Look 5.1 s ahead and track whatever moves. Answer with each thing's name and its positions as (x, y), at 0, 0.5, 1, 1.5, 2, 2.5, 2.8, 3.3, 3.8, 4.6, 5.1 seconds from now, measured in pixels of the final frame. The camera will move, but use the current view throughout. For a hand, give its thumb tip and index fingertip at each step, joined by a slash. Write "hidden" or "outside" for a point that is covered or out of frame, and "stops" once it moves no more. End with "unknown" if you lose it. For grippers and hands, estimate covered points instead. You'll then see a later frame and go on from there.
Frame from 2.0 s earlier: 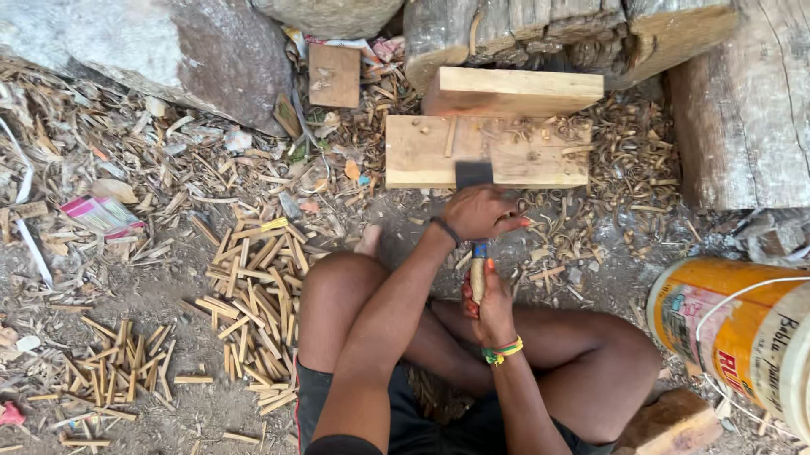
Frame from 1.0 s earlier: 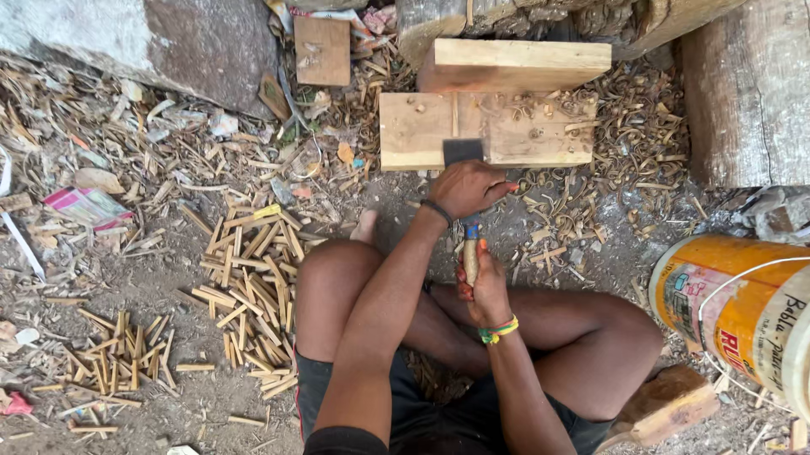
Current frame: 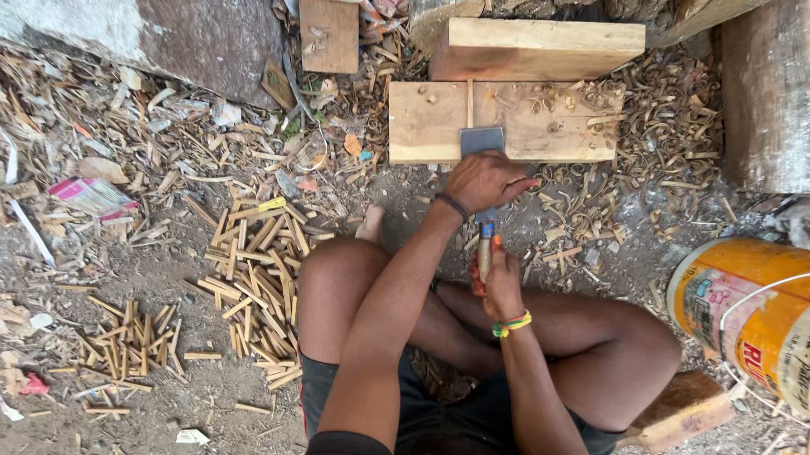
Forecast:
wide-bladed chisel with wooden handle: (486, 215) (486, 213) (485, 212) (482, 198) (489, 175) (507, 215) (496, 219) (488, 220) (484, 210) (488, 170) (552, 210)
left hand: (536, 186)/(516, 184) (532, 179)/(516, 177) (532, 178)/(520, 174) (530, 167)/(512, 167) (541, 147)/(523, 148) (561, 203)/(542, 195) (548, 201)/(531, 197) (539, 191)/(520, 191) (536, 176)/(520, 174) (534, 136)/(526, 137) (469, 147)/(465, 117)
right hand: (500, 237)/(477, 257) (503, 234)/(482, 255) (498, 234)/(477, 255) (491, 219)/(470, 240) (502, 193)/(476, 217) (521, 235)/(495, 253) (511, 237)/(488, 256) (504, 240)/(482, 259) (496, 230)/(474, 250) (503, 189)/(477, 209) (557, 245)/(525, 255)

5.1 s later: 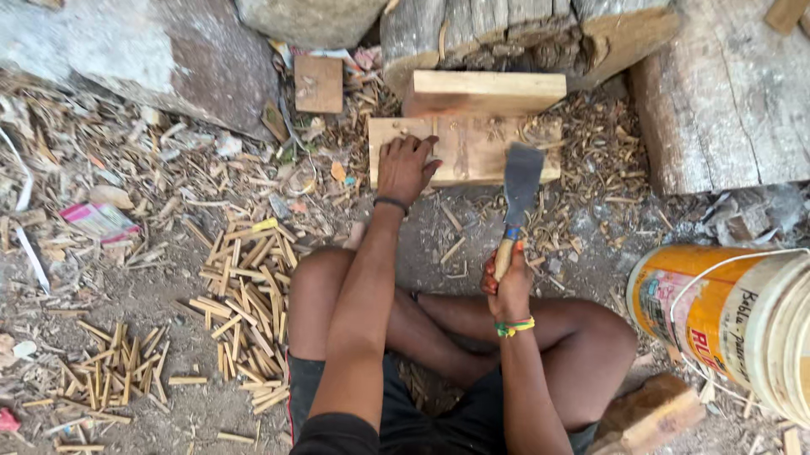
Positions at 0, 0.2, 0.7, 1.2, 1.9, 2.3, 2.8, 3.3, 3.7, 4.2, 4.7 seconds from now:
wide-bladed chisel with wooden handle: (515, 215) (498, 227) (487, 222) (475, 221) (461, 225) (455, 215) (460, 194) (516, 201) (509, 225) (499, 221) (494, 221)
left hand: (439, 165)/(434, 140) (440, 159)/(439, 140) (444, 160)/(441, 132) (490, 180)/(482, 142) (494, 195)/(479, 202) (492, 188)/(480, 190) (497, 166)/(488, 173) (477, 184)/(474, 171) (448, 169)/(445, 145) (452, 165)/(448, 137) (450, 159)/(448, 146)
right hand: (523, 244)/(498, 257) (508, 254)/(485, 267) (499, 246)/(478, 262) (489, 245)/(469, 263) (473, 241)/(457, 263) (466, 233)/(450, 252) (469, 209)/(450, 232) (525, 228)/(500, 239) (520, 251)/(496, 265) (510, 246)/(489, 261) (506, 246)/(486, 260)

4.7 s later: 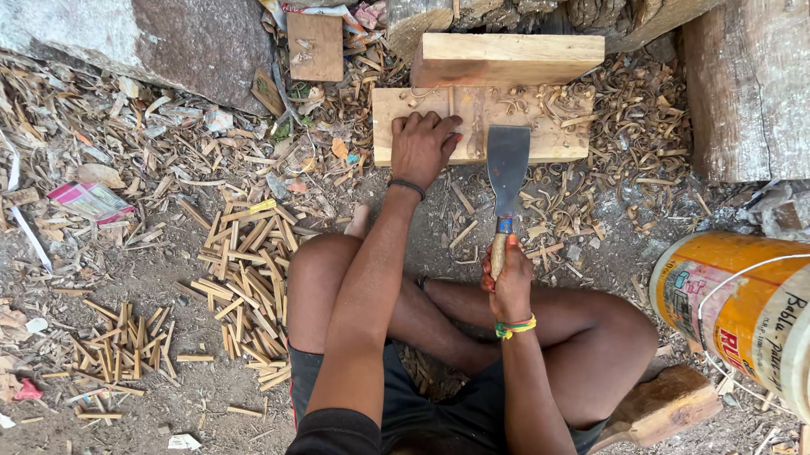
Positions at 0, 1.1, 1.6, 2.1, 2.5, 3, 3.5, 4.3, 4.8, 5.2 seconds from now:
wide-bladed chisel with wooden handle: (505, 209) (473, 212) (471, 195) (465, 164) (590, 171) (596, 247) (557, 259) (531, 247) stops
short wooden stick: (452, 107) (452, 104) (452, 104) (452, 104) (452, 104) (387, 153) (314, 207) hidden hidden hidden
left hand: (458, 136)/(458, 121) (521, 178)/(515, 153) (513, 159)/(502, 154) (515, 123)/(504, 119) (502, 162)/(489, 134) (468, 144)/(466, 134) (303, 245)/(304, 233) (187, 369)/(144, 392) (247, 330)/(232, 326) (262, 332)/(247, 327)
right hand: (516, 237)/(493, 251) (490, 235)/(468, 255) (484, 218)/(463, 240) (475, 186)/(452, 205) (583, 202)/(548, 202) (582, 271)/(564, 282) (550, 276)/(534, 281) (522, 257)/(515, 275) stops

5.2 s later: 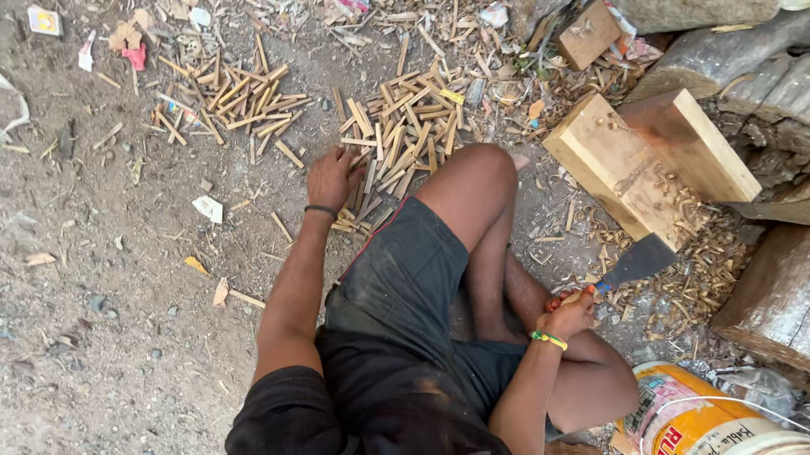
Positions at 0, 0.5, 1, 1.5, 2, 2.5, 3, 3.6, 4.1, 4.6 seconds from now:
wide-bladed chisel with wooden handle: (611, 281) (610, 282) (607, 284) (616, 286) (632, 275) (622, 277) (615, 279) (602, 249) stops
short wooden stick: hidden (361, 149) (400, 138) (577, 121) (619, 130) (651, 136) (647, 163) (655, 161) stops
left hand: (363, 169)/(357, 155) (361, 169)/(354, 164) (397, 132)/(392, 130) (577, 127)/(573, 116) (638, 147)/(631, 137) (657, 143)/(651, 132) (625, 180)/(647, 153) (651, 266)/(666, 247) (646, 263)/(636, 250) (653, 260)/(641, 248)
right hand: (594, 290)/(578, 294) (593, 290)/(577, 295) (588, 293)/(578, 295) (596, 297)/(582, 296) (614, 288)/(599, 283) (605, 290)/(588, 289) (594, 292)/(576, 295) (593, 272)/(565, 269) stops

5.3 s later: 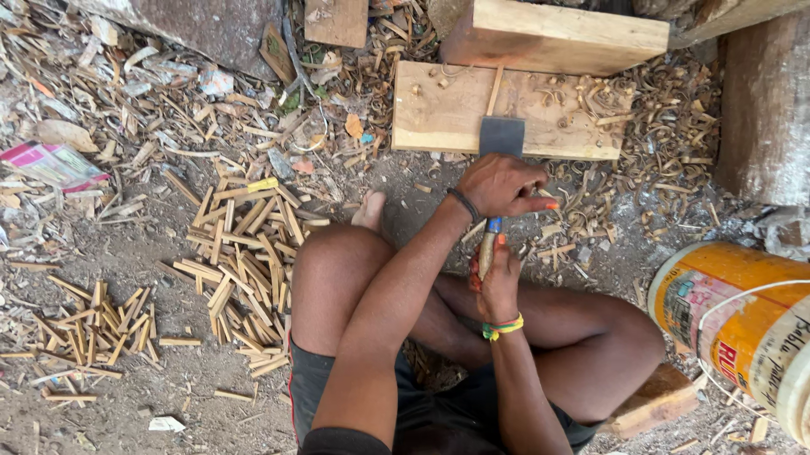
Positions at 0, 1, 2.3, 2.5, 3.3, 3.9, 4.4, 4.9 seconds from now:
wide-bladed chisel with wooden handle: (496, 212) (510, 168) (532, 212) (532, 213) (514, 213) (505, 210) (495, 200) (505, 182)
left hand: (553, 205)/(540, 184) (580, 142)/(562, 134) (494, 137)/(494, 109) (491, 133)/(486, 110) (568, 210)/(573, 175) (561, 194)/(544, 185) (553, 177)/(537, 168) (561, 139)/(552, 139)
right hand: (505, 235)/(480, 252) (515, 193)/(489, 208) (532, 241)/(509, 253) (532, 240)/(510, 252) (521, 233)/(496, 246) (513, 232)/(489, 247) (504, 223)/(481, 240) (515, 195)/(489, 213)

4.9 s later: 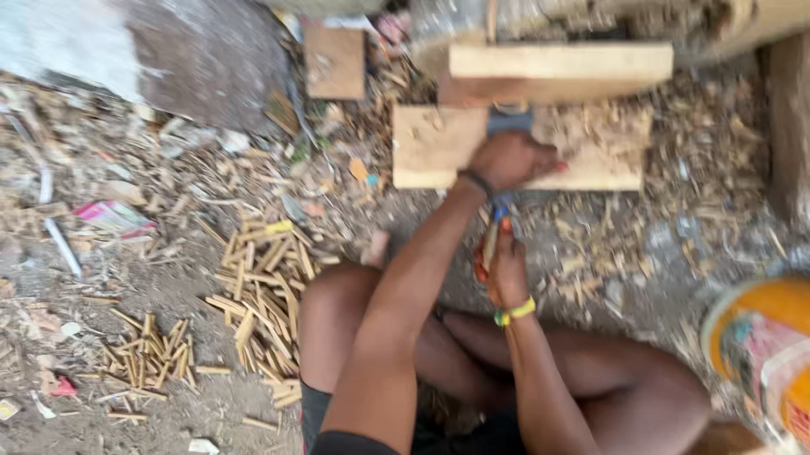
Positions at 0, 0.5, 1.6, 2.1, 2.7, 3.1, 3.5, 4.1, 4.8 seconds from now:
wide-bladed chisel with wooden handle: (504, 201) (563, 192) (540, 208) (504, 206) (507, 202) (510, 204) (510, 200) (516, 209) (511, 200)
left hand: (560, 151)/(554, 150) (520, 188)/(514, 162) (486, 127)/(470, 105) (764, 314)/(805, 225) (208, 336)/(200, 338) (225, 289)/(203, 283) (229, 295)/(219, 292) (246, 227)/(228, 225) (474, 159)/(490, 153)
right hand: (515, 214)/(489, 234) (570, 227)/(533, 237) (547, 241)/(522, 254) (490, 244)/(472, 253) (516, 226)/(491, 241) (517, 226)/(494, 240) (517, 226)/(497, 239) (520, 234)/(499, 243) (514, 231)/(494, 241)

